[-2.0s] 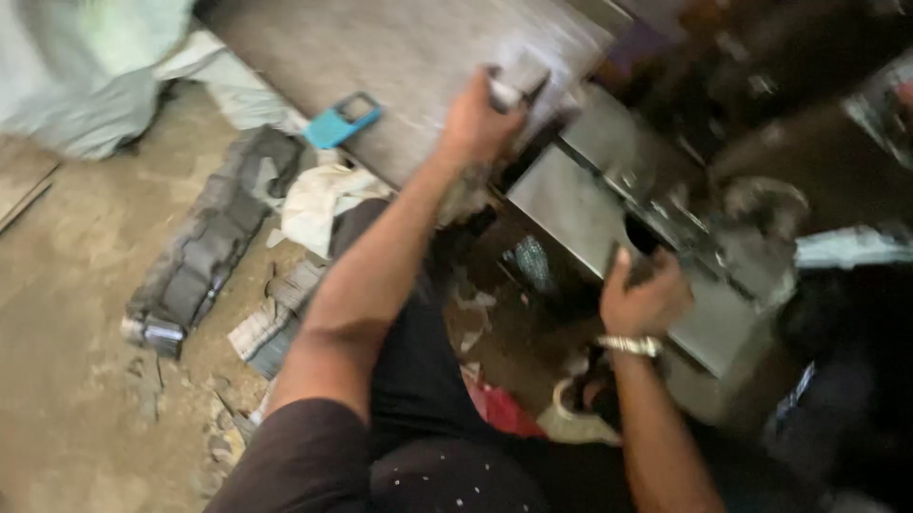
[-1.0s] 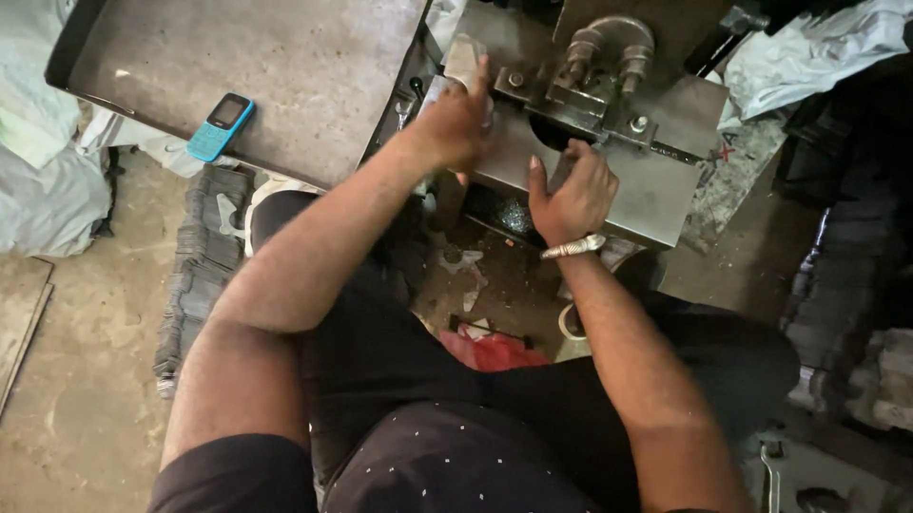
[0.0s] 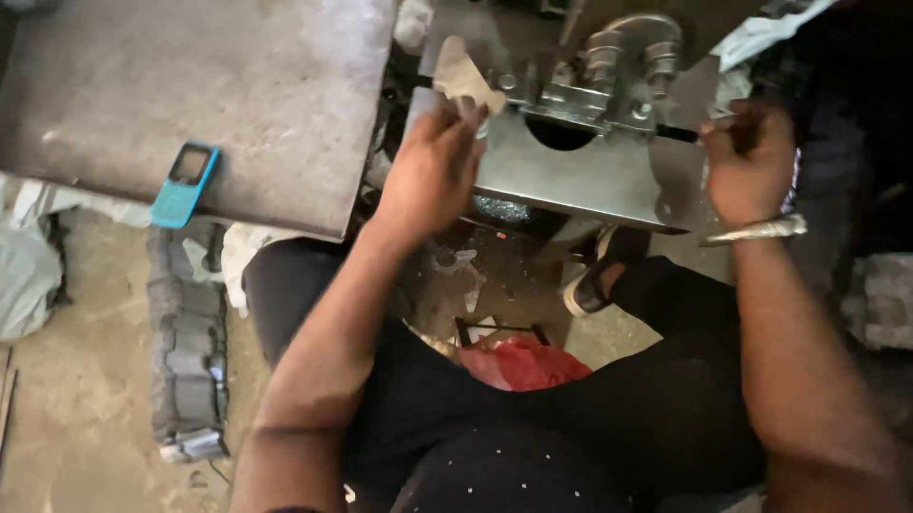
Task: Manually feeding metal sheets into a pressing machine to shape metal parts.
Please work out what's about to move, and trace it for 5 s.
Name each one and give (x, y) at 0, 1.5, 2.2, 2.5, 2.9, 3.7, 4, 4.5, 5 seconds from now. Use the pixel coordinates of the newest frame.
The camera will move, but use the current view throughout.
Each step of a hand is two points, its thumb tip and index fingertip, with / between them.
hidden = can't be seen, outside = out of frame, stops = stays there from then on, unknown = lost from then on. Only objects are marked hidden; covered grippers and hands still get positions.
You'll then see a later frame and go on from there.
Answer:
stack of notched metal plates: (464, 93) (496, 101) stops
notched metal plate: (692, 143) (720, 135) (720, 135) (720, 135) (720, 135) hidden hidden hidden hidden
notched metal plate: hidden (600, 148) (596, 167) (591, 170) (591, 166) (683, 128) (682, 125) (700, 114) (700, 114)
notched metal plate: hidden hidden hidden hidden (552, 128) (606, 134) (604, 133) (596, 179) (595, 156)
left hand: (477, 152)/(482, 113) (595, 214)/(603, 176) (466, 158)/(455, 119) (463, 158)/(459, 127) (519, 178)/(526, 136) (584, 199)/(585, 163) (584, 194)/(586, 159) (596, 202)/(586, 160) (463, 144)/(455, 115)
right hand: (714, 129)/(736, 112) (631, 160)/(626, 140) (602, 148)/(591, 161) (600, 141)/(590, 153) (605, 142)/(592, 155) (694, 109)/(700, 101) (689, 116)/(698, 101) (607, 202)/(592, 175) (599, 132)/(589, 145)

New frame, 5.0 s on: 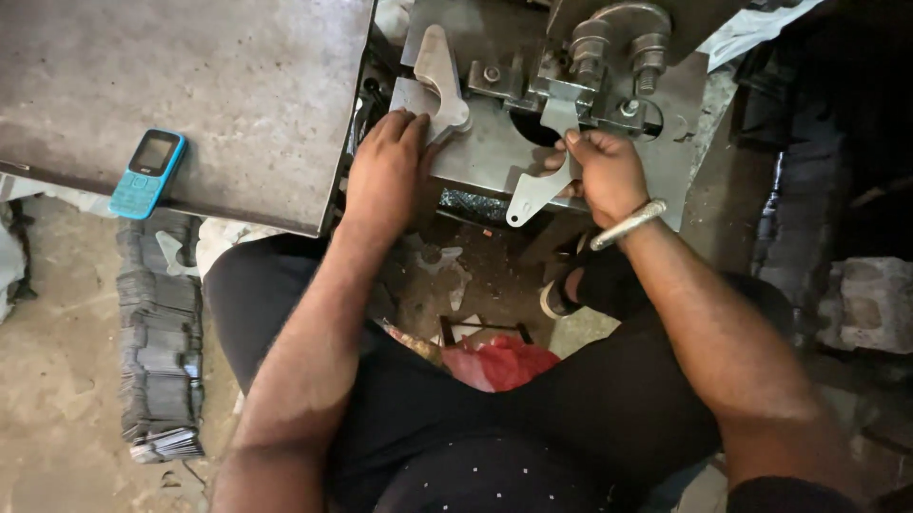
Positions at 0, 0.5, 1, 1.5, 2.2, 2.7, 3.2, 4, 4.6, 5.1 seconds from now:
notched metal plate: (561, 161) (548, 156) (660, 160) (665, 124) (665, 124) (665, 124) (665, 124) hidden hidden hidden
notched metal plate: hidden (514, 131) (563, 134) (553, 143) (546, 209) (555, 161) (551, 161) (648, 116) (668, 119) (668, 119)
notched metal plate: hidden hidden hidden hidden hidden hidden (532, 131) (555, 125) (559, 120) (552, 155)
left hand: (430, 146)/(422, 116) (489, 192)/(499, 156) (554, 196)/(556, 159) (540, 206)/(545, 167) (530, 179)/(524, 144) (425, 149)/(422, 117) (503, 192)/(515, 159) (544, 190)/(548, 153) (553, 200)/(553, 171) (429, 137)/(413, 104)
right hand: (570, 136)/(560, 149) (563, 133)/(551, 145) (674, 148)/(670, 144) (664, 118)/(679, 106) (561, 201)/(556, 180) (568, 134)/(557, 150) (566, 132)/(555, 142) (656, 101)/(663, 95) (561, 192)/(552, 147) (566, 129)/(555, 143)

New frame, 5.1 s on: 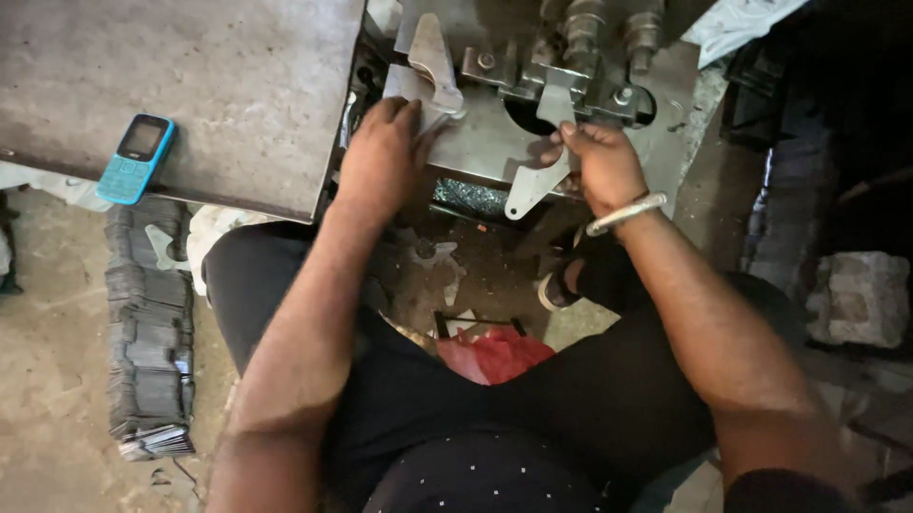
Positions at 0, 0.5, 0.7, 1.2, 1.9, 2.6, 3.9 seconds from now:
notched metal plate: (552, 154) (557, 155) (559, 156) (655, 149) (667, 115) (667, 115) hidden
notched metal plate: hidden hidden (527, 121) (556, 130) (560, 126) (552, 158) (658, 144)
left hand: (428, 135)/(412, 102) (448, 135)/(444, 104) (500, 183)/(505, 153) (547, 191)/(552, 159) (551, 192)/(556, 159) (427, 138)/(419, 105) (551, 184)/(557, 149)
right hand: (567, 128)/(556, 142) (569, 126)/(556, 142) (572, 129)/(562, 143) (682, 137)/(683, 138) (593, 168)/(582, 130) (564, 144)/(550, 154) (683, 122)/(681, 120)

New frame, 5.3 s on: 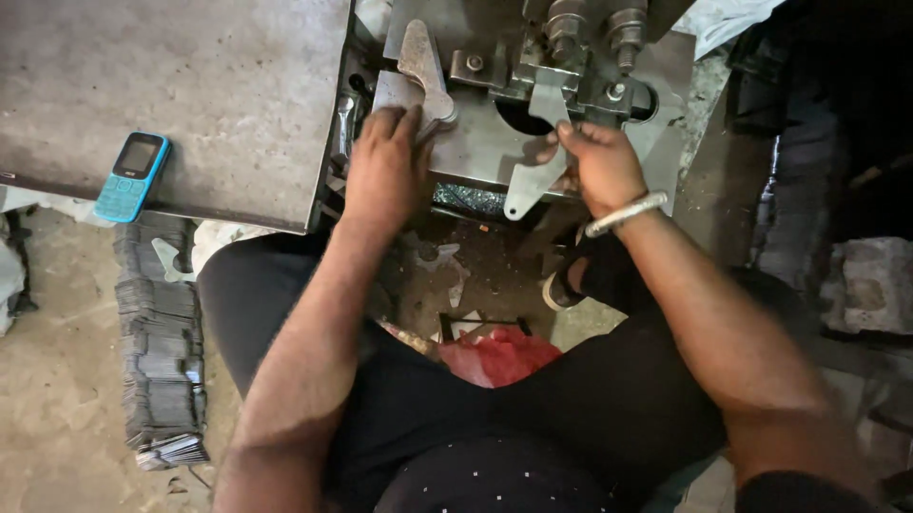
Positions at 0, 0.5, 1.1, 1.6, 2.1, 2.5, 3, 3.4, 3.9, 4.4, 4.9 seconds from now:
notched metal plate: (548, 154) (551, 153) (615, 155) (652, 115) (672, 107) (672, 107) (672, 107) (672, 107) hidden hidden hidden
notched metal plate: hidden hidden (557, 136) (562, 128) (571, 125) (554, 178) (549, 151) (542, 141) (669, 126) (664, 104) (664, 104)
notched metal plate: hidden hidden hidden hidden hidden hidden hidden (517, 118) (572, 121) (562, 122) (551, 187)
left hand: (427, 145)/(416, 106) (426, 134)/(426, 109) (522, 193)/(534, 163) (536, 195)/(543, 163) (546, 192)/(558, 154) (478, 149)/(463, 93) (418, 154)/(416, 111) (478, 180)/(491, 146) (546, 186)/(548, 147) (542, 188)/(545, 150) (537, 194)/(533, 161)
right hand: (563, 128)/(552, 141) (563, 128)/(553, 142) (639, 151)/(633, 151) (670, 94)/(678, 83) (587, 179)/(577, 132) (555, 181)/(546, 183) (559, 125)/(547, 138) (562, 131)/(554, 137) (688, 106)/(684, 108) (664, 108)/(675, 82) (564, 192)/(550, 162)

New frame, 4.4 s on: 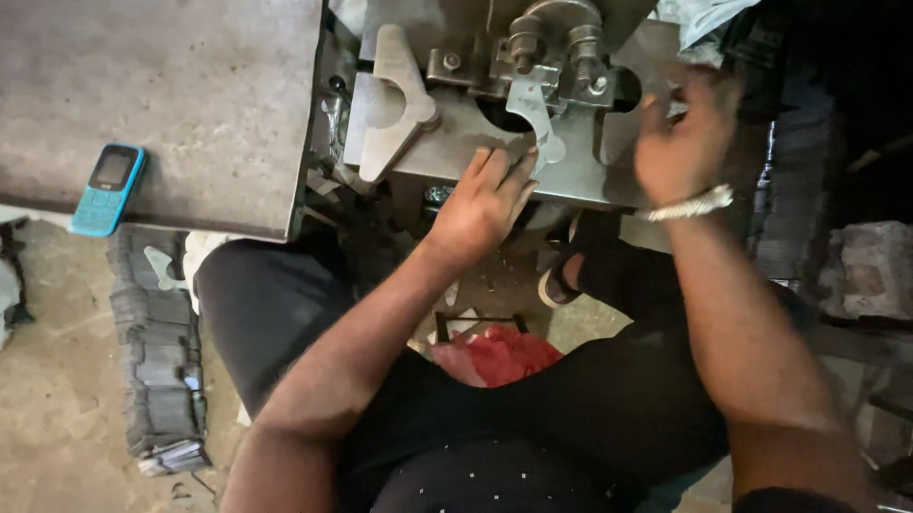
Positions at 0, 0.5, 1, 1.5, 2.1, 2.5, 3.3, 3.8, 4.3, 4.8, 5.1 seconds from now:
notched metal plate: (541, 128) (529, 199) (536, 154) (525, 150) (668, 135) (674, 104) (674, 104) (674, 104) (674, 104) hidden hidden
notched metal plate: hidden hidden hidden (470, 117) (558, 128) (549, 127) (543, 180) (546, 146) (542, 144) (660, 108) (649, 100)
notched metal plate: hidden hidden hidden hidden hidden hidden hidden hidden (501, 126) (547, 124) (544, 126)
left hand: (531, 190)/(533, 150) (526, 196)/(521, 163) (418, 151)/(406, 118) (458, 174)/(462, 133) (541, 189)/(546, 152) (531, 191)/(535, 153) (459, 144)/(450, 104) (420, 139)/(412, 104) (507, 190)/(520, 154) (530, 186)/(534, 144) (528, 189)/(533, 147)
right hand: (657, 103)/(667, 76) (553, 194)/(538, 163) (557, 124)/(545, 138) (546, 127)/(535, 133) (681, 118)/(677, 116) (671, 89)/(685, 80) (553, 169)/(546, 173) (557, 119)/(547, 132) (561, 136)/(550, 140) (673, 79)/(674, 77) (650, 101)/(688, 78)

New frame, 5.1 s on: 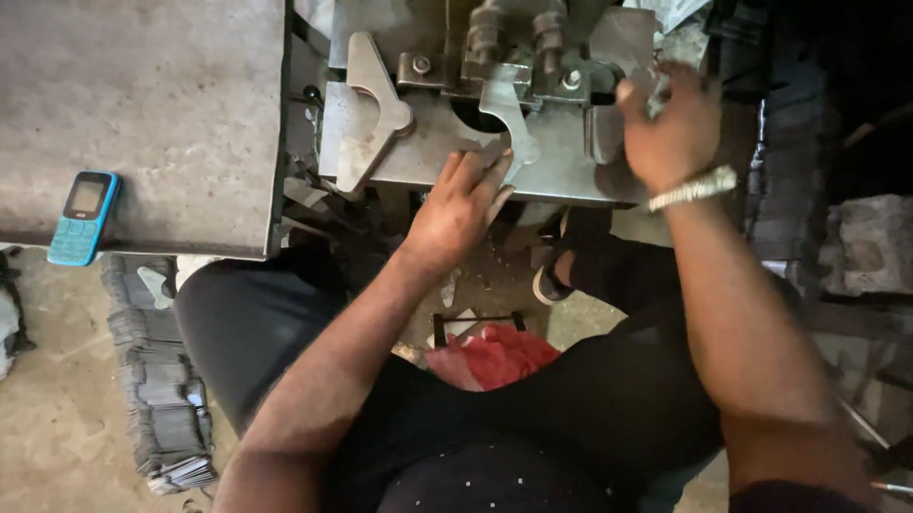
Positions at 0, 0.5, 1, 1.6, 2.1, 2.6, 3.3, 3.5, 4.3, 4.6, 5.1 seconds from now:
notched metal plate: (622, 94) (638, 81) (638, 81) (638, 81) (638, 81) hidden hidden hidden hidden hidden hidden
notched metal plate: (512, 128) (513, 125) (509, 178) (509, 145) (596, 146) (633, 90) (635, 76) (635, 76) (635, 76) (635, 76) hidden
notched metal plate: hidden hidden hidden hidden (521, 121) (519, 112) (507, 170) (512, 164) (514, 136) (557, 152) (633, 93)
notched metal plate: hidden hidden hidden hidden hidden hidden hidden hidden (446, 111) (511, 115) (523, 113)
left hand: (507, 191)/(508, 149) (513, 190)/(513, 149) (446, 158)/(432, 100) (385, 144)/(375, 110) (511, 184)/(518, 146) (513, 180)/(514, 138) (496, 176)/(496, 134) (421, 139)/(410, 101) (427, 152)/(424, 109) (500, 177)/(507, 146) (510, 180)/(515, 138)
right hand: (628, 93)/(666, 66) (574, 138)/(639, 74) (531, 173)/(525, 168) (529, 112)/(518, 129) (620, 135)/(613, 135) (649, 58)/(654, 49) (530, 183)/(520, 158) (520, 153)/(512, 162) (526, 109)/(517, 117) (571, 145)/(565, 140) (652, 53)/(657, 45)

